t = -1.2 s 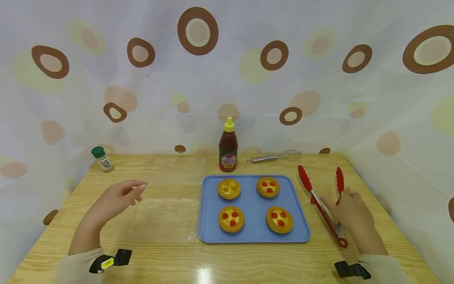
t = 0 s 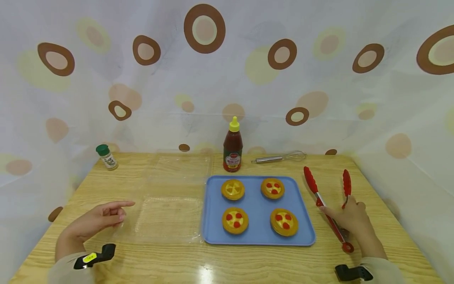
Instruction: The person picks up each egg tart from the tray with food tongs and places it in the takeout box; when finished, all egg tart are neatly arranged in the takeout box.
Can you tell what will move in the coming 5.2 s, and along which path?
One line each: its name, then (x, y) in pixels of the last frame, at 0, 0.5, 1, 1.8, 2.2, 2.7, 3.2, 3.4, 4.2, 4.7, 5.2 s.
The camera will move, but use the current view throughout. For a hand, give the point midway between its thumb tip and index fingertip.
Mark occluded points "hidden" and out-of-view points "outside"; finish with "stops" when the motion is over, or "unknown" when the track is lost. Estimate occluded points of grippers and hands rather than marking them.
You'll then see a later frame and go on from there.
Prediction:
red-tipped metal tongs: (334, 207) (332, 204) (329, 195) (281, 189) (267, 191) (265, 194) (264, 195) (264, 195) (252, 188) (216, 198) (197, 196)
egg tart with yellow fruit: (233, 190) (233, 190) (233, 190) (233, 190) (233, 190) (233, 190) (233, 189) (233, 189) (218, 177) (182, 190) (164, 193)
right hand: (336, 200) (334, 202) (330, 193) (288, 187) (275, 190) (271, 192) (269, 193) (269, 194) (259, 188) (227, 196) (206, 194)

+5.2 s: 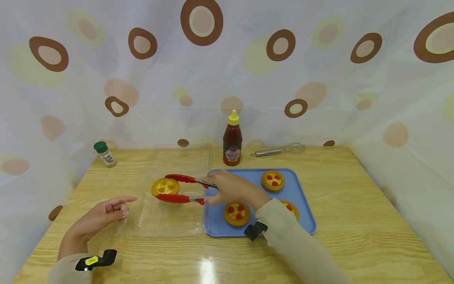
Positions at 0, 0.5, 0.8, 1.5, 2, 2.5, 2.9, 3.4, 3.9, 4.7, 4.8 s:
red-tipped metal tongs: (200, 190) (189, 195) (189, 195) (189, 196) (202, 194) (238, 190) (265, 187) (295, 187) (305, 187) stops
egg tart with yellow fruit: (165, 189) (157, 194) stops
right hand: (207, 189) (197, 193) (196, 194) (199, 193) (213, 191) (247, 189) (275, 187) (302, 187) (311, 187) stops

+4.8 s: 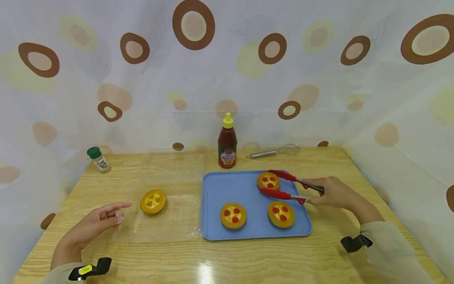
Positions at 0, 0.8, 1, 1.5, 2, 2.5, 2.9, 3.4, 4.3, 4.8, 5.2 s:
red-tipped metal tongs: (301, 190) (301, 191) (300, 190) (294, 188) (272, 184) (250, 185) (234, 189) (218, 195) (205, 196) (205, 197) (211, 199)
egg tart with red berries: (268, 182) (269, 182) (269, 181) (261, 176) (237, 175) (213, 179) (197, 185) (182, 193) (179, 197) stops
right hand: (305, 189) (304, 191) (304, 190) (300, 187) (280, 185) (257, 186) (241, 189) (224, 193) (213, 194) (212, 196) (218, 196)

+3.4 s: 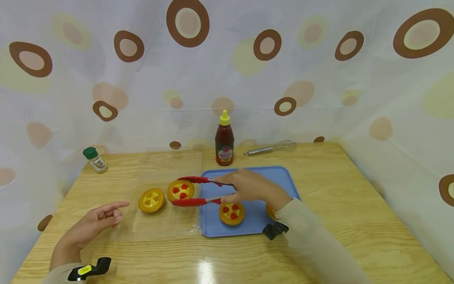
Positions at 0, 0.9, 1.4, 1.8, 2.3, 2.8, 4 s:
red-tipped metal tongs: (216, 192) (203, 193) (203, 195) (209, 197) (218, 196) (237, 197) (265, 211)
right hand: (222, 190) (211, 191) (210, 193) (216, 193) (225, 193) (244, 195) (269, 207)

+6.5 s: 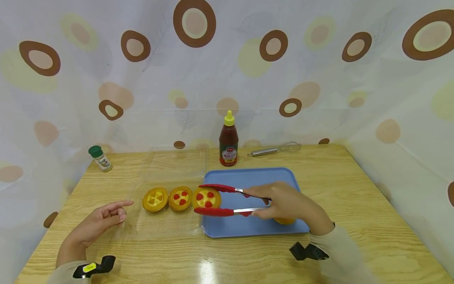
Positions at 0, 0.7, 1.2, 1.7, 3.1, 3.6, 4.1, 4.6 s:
red-tipped metal tongs: (244, 201) (200, 207) (188, 211) (184, 212) (181, 210) (184, 205) (206, 205) (238, 202)
egg tart with red berries: (206, 200) (164, 211) (153, 216) (150, 218) stops
right hand: (252, 201) (208, 204) (196, 207) (190, 208) (190, 205) (194, 201) (215, 201) (247, 200)

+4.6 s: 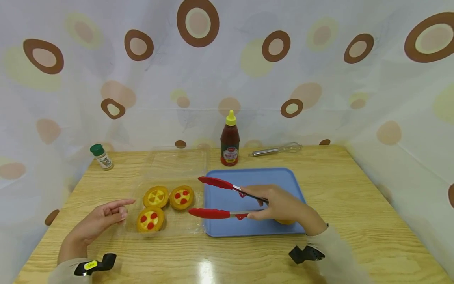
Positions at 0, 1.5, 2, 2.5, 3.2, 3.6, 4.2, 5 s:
red-tipped metal tongs: (240, 202) (317, 217) (319, 223) (319, 222) (300, 207) (269, 199) (228, 202) (215, 208)
egg tart with red berries: (285, 221) (285, 221) (285, 221) (284, 209) (265, 196) (232, 192) (191, 203) (181, 214)
right hand: (248, 200) (322, 217) (324, 223) (325, 223) (306, 207) (277, 199) (236, 200) (221, 205)

